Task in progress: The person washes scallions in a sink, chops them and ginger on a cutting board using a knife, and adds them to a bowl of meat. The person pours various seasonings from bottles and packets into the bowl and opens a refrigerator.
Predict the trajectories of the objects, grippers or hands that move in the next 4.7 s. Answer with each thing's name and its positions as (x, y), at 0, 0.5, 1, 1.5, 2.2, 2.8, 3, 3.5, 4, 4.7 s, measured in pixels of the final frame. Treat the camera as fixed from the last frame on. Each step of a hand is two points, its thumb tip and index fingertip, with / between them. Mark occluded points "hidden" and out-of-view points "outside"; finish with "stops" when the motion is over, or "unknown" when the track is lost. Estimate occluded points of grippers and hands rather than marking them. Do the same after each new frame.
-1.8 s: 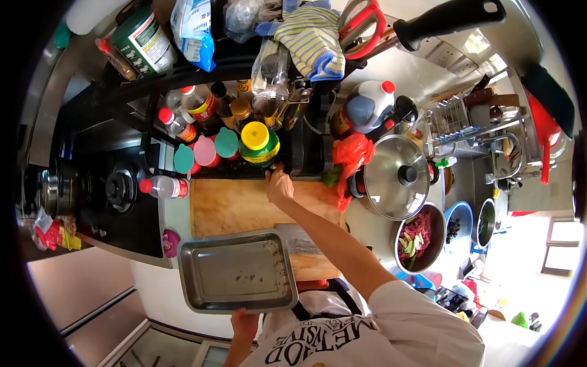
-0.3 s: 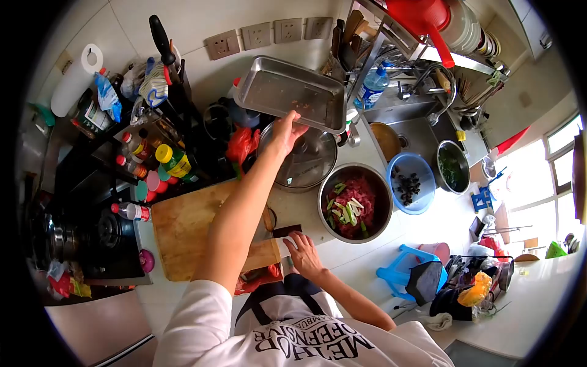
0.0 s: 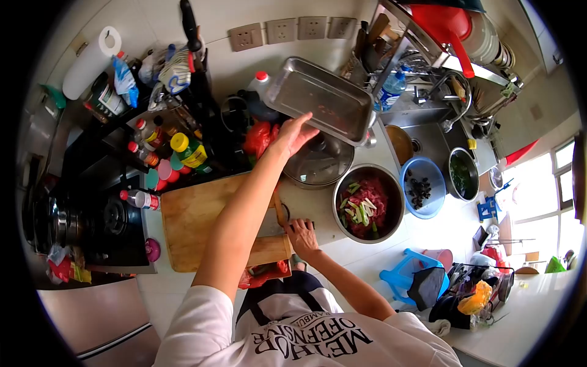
rectangular steel tray: (320, 100) (314, 116) stops
cleaver with dark handle: (275, 227) (273, 231) (282, 242) (274, 246) (261, 260) (259, 249) (259, 252) (259, 252) (256, 249) (254, 244)
small piece of ginger: hidden (226, 199) (232, 224) (235, 234) stops
left hand: (309, 113)/(312, 113) (219, 179)/(225, 173) (240, 228)/(239, 221) (236, 237)/(237, 228) (235, 244)/(238, 238) stops
right hand: (290, 234)/(285, 221) (289, 250)/(281, 230) (260, 268)/(263, 266) (263, 269)/(265, 261) (260, 281)/(262, 272) (257, 273)/(259, 267) (258, 274)/(260, 268) (257, 273)/(258, 269) (257, 272)/(259, 266) (253, 269)/(256, 265)

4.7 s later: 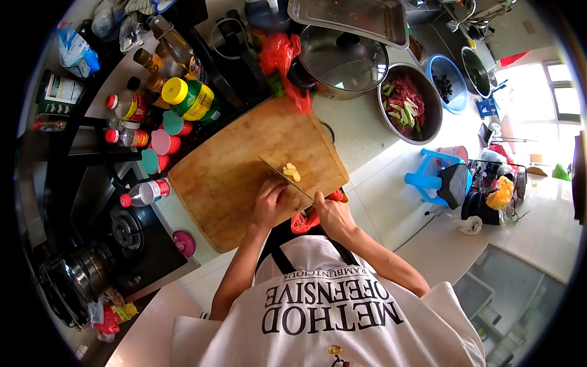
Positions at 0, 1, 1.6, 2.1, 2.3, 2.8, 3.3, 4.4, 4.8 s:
cleaver with dark handle: (291, 182) (320, 191) (323, 181) (305, 181) (302, 178) (312, 173) (304, 180) (323, 183) (332, 169)
small piece of ginger: (283, 182) (228, 150) stops
yellow ginger slices: (292, 172) (301, 166) (297, 169) (297, 168) (296, 166) (294, 167) (293, 165) (295, 166) (326, 153)
left hand: (283, 190)/(285, 185) (295, 179)/(302, 174) (289, 182)/(286, 166) (294, 183)/(296, 178) (294, 183)/(296, 178) (294, 182)/(294, 179) (290, 187)/(290, 183) (299, 172)/(285, 152) (346, 148)/(337, 133)
right hand: (320, 210)/(322, 204) (340, 211)/(334, 194) (339, 209)/(342, 211) (334, 210)/(335, 204) (331, 207)/(332, 201) (336, 203)/(339, 199) (330, 210)/(331, 204) (330, 209)/(330, 214) (345, 198)/(344, 199)

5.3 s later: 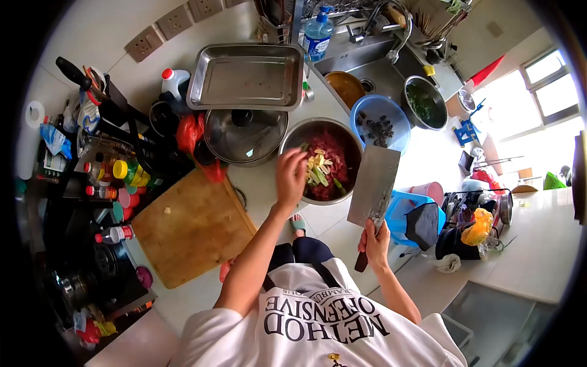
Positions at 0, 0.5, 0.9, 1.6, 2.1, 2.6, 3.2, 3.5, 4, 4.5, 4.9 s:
cleaver with dark handle: (373, 190) (357, 184) (311, 190) (210, 196) (210, 190) stops
yellow ginger slices: (320, 162) (320, 162) (320, 162) (320, 162) (320, 162) (320, 162) (311, 206) (224, 230) (203, 238) stops
steel bowl of meat and scallions: (322, 161) (322, 161) (322, 161) (322, 161) (322, 161) (322, 161) (310, 200) (228, 226) (203, 235) stops
red plastic bag: (191, 136) (191, 136) (191, 136) (191, 136) (191, 136) (191, 136) (191, 136) (191, 136) (191, 136) (186, 130) (205, 140)
left hand: (305, 164)/(304, 156) (297, 207)/(295, 207) (246, 260)/(243, 259) (224, 226)/(222, 228) (204, 219)/(202, 220) (213, 178)/(213, 179) (272, 219)/(272, 214) (198, 251)/(195, 247) (185, 264)/(183, 260) (186, 267)/(184, 264) (194, 268)/(193, 262)
right hand: (368, 221)/(366, 226) (363, 213)/(364, 218) (335, 223)/(335, 214) (241, 208)/(229, 200) (322, 232)/(314, 223) (348, 224)/(346, 214) (341, 225)/(336, 219) (270, 236)/(266, 231) (224, 228)/(227, 208) (176, 155)/(169, 142) (203, 169)/(204, 162)

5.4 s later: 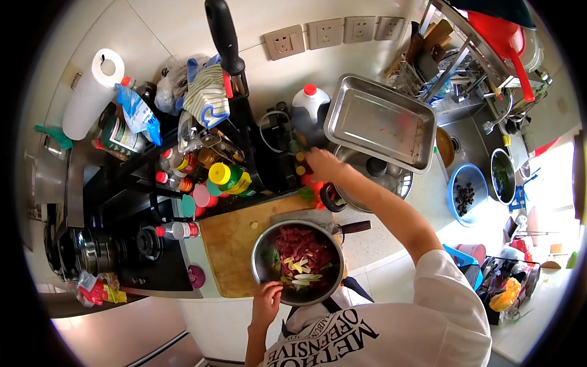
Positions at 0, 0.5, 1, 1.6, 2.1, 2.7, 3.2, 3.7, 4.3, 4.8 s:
dark sauce bottle with cream label: hidden hidden hidden hidden hidden hidden hidden hidden (289, 193) (265, 275)
left hand: (280, 293)/(281, 288) (280, 291)/(280, 286) (277, 291)/(278, 285) (258, 290)/(260, 286) (223, 281)/(225, 277) (238, 293)/(240, 289) (247, 307)/(247, 302) (239, 297)/(239, 293) (247, 256)/(241, 231) (271, 293)/(250, 270)
right hand: (313, 174)/(310, 168) (322, 162)/(320, 160) (313, 178)/(309, 172) (304, 188)/(295, 173) (270, 223)/(261, 201) (289, 148)/(281, 137) (276, 110)/(277, 110) (280, 111)/(281, 110) (282, 163)/(298, 156) (258, 269)/(253, 254)

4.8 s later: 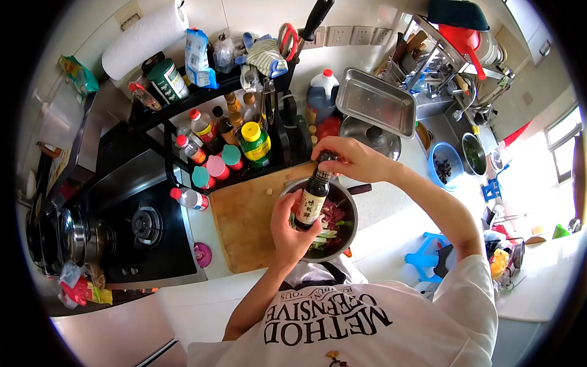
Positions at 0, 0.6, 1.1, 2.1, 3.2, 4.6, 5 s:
dark sauce bottle with cream label: (314, 195) (303, 169) (296, 82) hidden (290, 106) (290, 106) hidden
sauce bottle with gold flip cap: (238, 126) (238, 126) (238, 126) (236, 121) (346, 245) (351, 235) (351, 228)
left hand: (316, 218)/(300, 191) (290, 228)/(274, 211) (258, 247)/(255, 241) (234, 126)/(229, 110) (330, 237)/(336, 218) (331, 215)/(338, 209) (313, 227)/(311, 223)
right hand: (323, 168)/(316, 159) (311, 151)/(305, 138) (305, 82)/(301, 75) (313, 150)/(305, 139) (343, 266)/(349, 231) (350, 251)/(356, 225) (349, 245)/(362, 228)

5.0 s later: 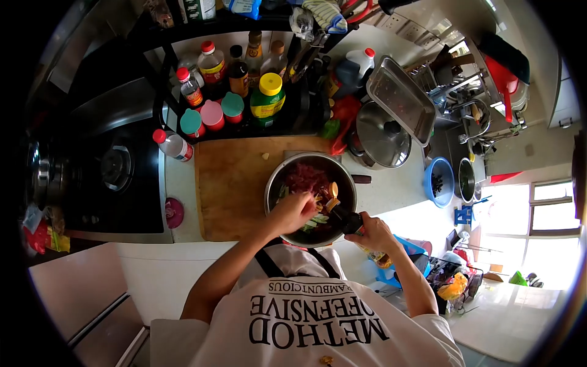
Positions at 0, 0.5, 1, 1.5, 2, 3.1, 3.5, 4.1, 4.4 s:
sauce bottle with gold flip cap: (348, 219) (344, 213) (342, 219) (345, 223) (346, 228) (208, 104) (245, 69) (255, 77) (255, 77)
left hand: (314, 211)/(312, 205) (279, 221)/(277, 214) (269, 220)/(268, 212) (270, 217)/(268, 207) (322, 227)/(329, 195) (205, 105)/(190, 85) (250, 70)/(244, 54) (238, 64)/(248, 48) (237, 61)/(242, 48)
right hand: (346, 238)/(361, 223) (340, 230)/(357, 216) (336, 238)/(354, 223) (339, 241)/(358, 228) (333, 245)/(348, 212) (249, 101)/(245, 70) (275, 100)/(264, 84) (277, 103)/(270, 80) (283, 145)/(277, 121)

